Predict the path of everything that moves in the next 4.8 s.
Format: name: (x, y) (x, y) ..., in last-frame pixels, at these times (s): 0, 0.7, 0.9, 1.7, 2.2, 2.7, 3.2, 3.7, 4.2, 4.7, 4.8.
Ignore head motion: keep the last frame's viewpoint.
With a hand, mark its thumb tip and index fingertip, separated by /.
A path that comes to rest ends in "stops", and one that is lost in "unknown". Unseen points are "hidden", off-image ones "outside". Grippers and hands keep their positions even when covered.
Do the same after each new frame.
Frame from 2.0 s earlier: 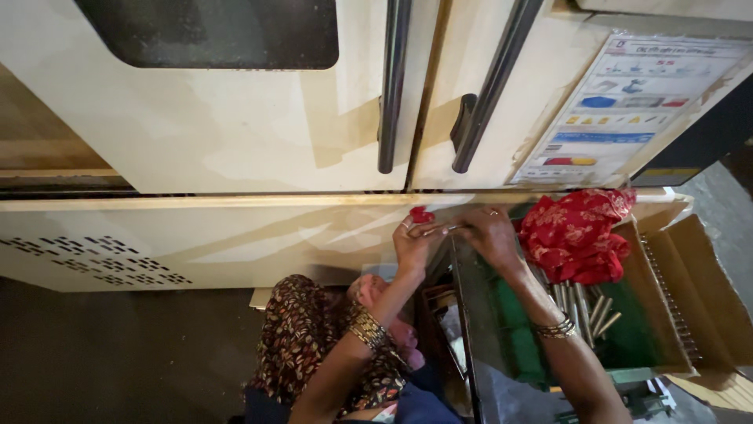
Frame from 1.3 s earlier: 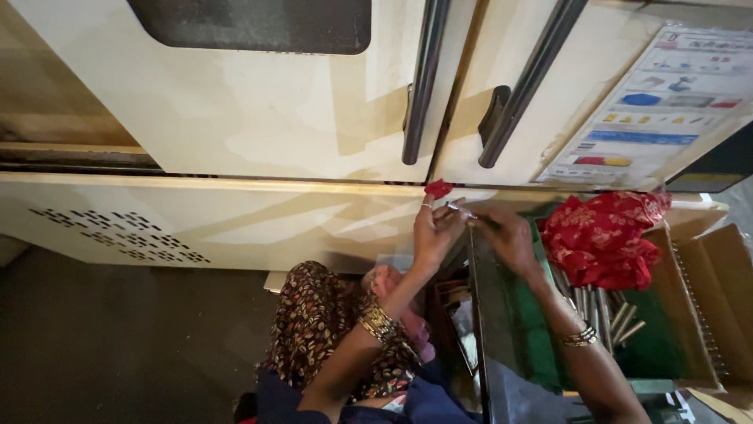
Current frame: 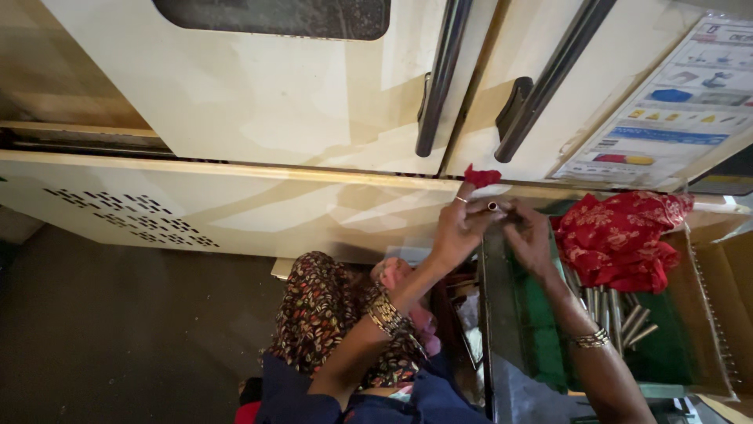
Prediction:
short hollow metal tube: (493, 207) (501, 216) (500, 223) (488, 204) (475, 207) (478, 214) (473, 206) (474, 207) (480, 215) (435, 177) (456, 195)
left hand: (495, 212)/(490, 179) (495, 222)/(503, 202) (490, 229)/(500, 210) (487, 212)/(487, 177) (475, 207)/(460, 174) (482, 216)/(463, 185) (474, 203)/(451, 179) (476, 200)/(445, 177) (487, 213)/(465, 188) (440, 183)/(405, 153) (455, 198)/(424, 164)
right hand: (506, 225)/(502, 210) (515, 218)/(502, 209) (510, 215)/(499, 205) (506, 221)/(500, 200) (485, 225)/(482, 211) (479, 231)/(480, 216) (479, 226)/(477, 220) (477, 227)/(477, 219) (478, 231)/(481, 224) (464, 249)/(462, 225) (463, 251)/(463, 225)

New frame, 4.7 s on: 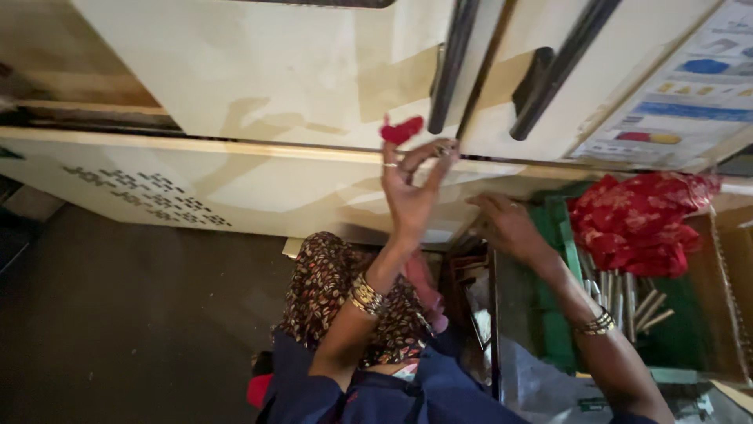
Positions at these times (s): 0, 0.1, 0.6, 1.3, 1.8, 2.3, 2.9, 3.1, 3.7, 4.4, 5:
short hollow metal tube: (445, 151) (466, 169) (490, 173) (497, 193) (508, 199) (507, 213) (503, 210) (504, 195) outside hidden hidden
left hand: (450, 157)/(414, 125) (465, 173)/(434, 136) (487, 200)/(487, 184) (449, 175)/(404, 147) (484, 201)/(449, 157) (514, 214)/(503, 187) (510, 213)/(501, 186) (488, 196)/(472, 165) (458, 18)/outside (444, 36)/outside (453, 42)/(402, 8)
right hand: (473, 228)/(473, 203) (473, 230)/(473, 203) (486, 219)/(486, 205) (508, 210)/(489, 211) (499, 203)/(500, 185) (506, 212)/(502, 195) (502, 211)/(497, 192) (498, 202)/(497, 190) outside outside (709, 347)/outside

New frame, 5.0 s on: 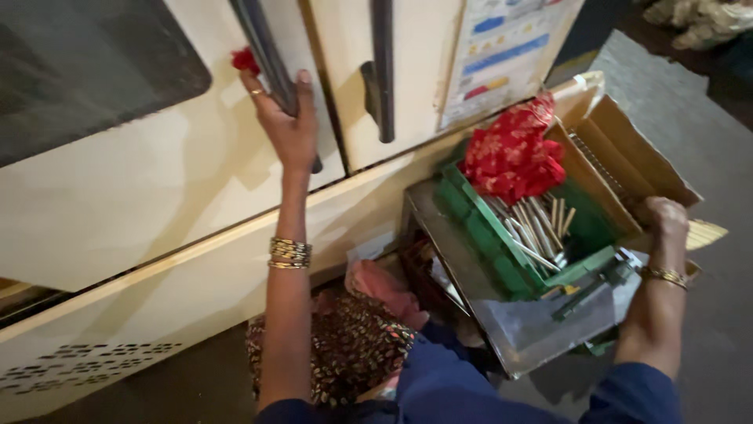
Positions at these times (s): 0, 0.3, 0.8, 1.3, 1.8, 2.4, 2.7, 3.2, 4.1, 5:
red floral cloth: (513, 153) (513, 153) (494, 165) (485, 164) (484, 171) stops
short hollow metal tube: hidden hidden hidden hidden hidden hidden (520, 143) (488, 129) (501, 153) (467, 136)
left hand: (302, 75)/(241, 65) (309, 74)/(252, 62) (315, 77)/(262, 63) (318, 74)/(278, 58) (320, 69)/(292, 64) (323, 69)/(298, 66) (321, 70)/(295, 63) (322, 72)/(290, 72) (323, 72)/(288, 66) (322, 71)/(292, 72)
right hand: (618, 208)/(646, 197) (613, 161)/(651, 141) (487, 148)/(496, 140) (496, 170)/(531, 126) (535, 202)/(546, 198) (547, 179)/(549, 176) (525, 148)/(524, 142) (498, 123)/(493, 113) (500, 155)/(499, 148) (454, 136)/(463, 133)

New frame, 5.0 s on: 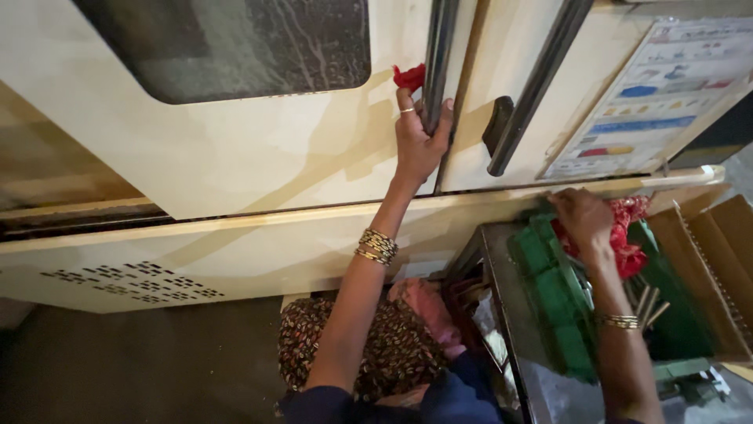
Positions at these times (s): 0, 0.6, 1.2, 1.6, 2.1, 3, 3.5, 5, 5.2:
left hand: (450, 102)/(423, 95) (449, 101)/(422, 92) (449, 105)/(419, 89) (449, 104)/(419, 90) (449, 104)/(419, 92) (448, 104)/(424, 91) (453, 104)/(420, 77) (453, 108)/(407, 71) (453, 107)/(408, 69)
right hand: (546, 194)/(557, 193) (551, 193)/(561, 196) (551, 194)/(564, 200) (553, 194)/(565, 202) (554, 195)/(564, 201) (555, 191)/(564, 196) outside unknown

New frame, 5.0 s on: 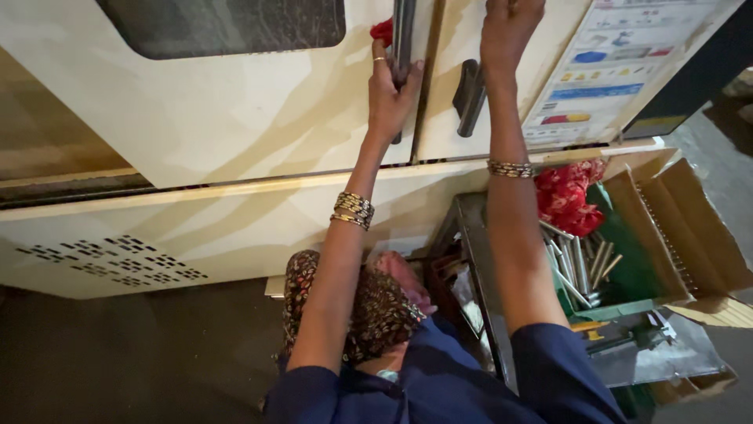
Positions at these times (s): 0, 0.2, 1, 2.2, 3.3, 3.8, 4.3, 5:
left hand: (422, 57)/(381, 24) (422, 57)/(382, 23) outside outside outside outside outside outside

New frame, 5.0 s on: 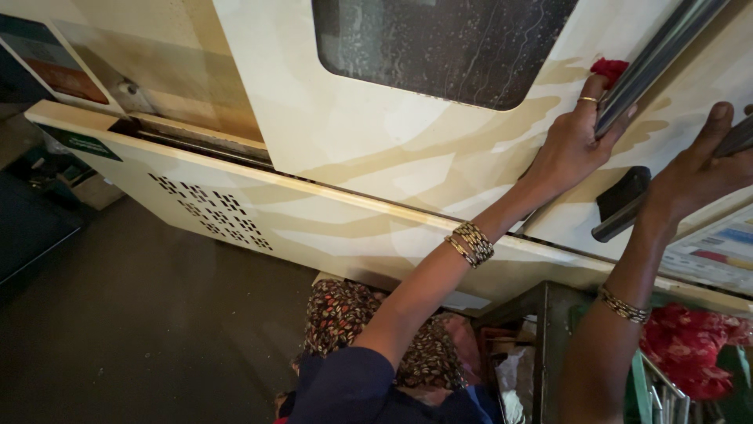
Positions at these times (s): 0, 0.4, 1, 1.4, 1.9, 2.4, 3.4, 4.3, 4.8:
right hand: (719, 116)/(706, 141) (716, 120)/(725, 121) (717, 118)/(737, 118) (714, 124)/(739, 121) (714, 123)/(733, 123) (709, 125)/(745, 119) (708, 130)/(737, 123) (715, 129)/(737, 125) (716, 126)/(741, 124)

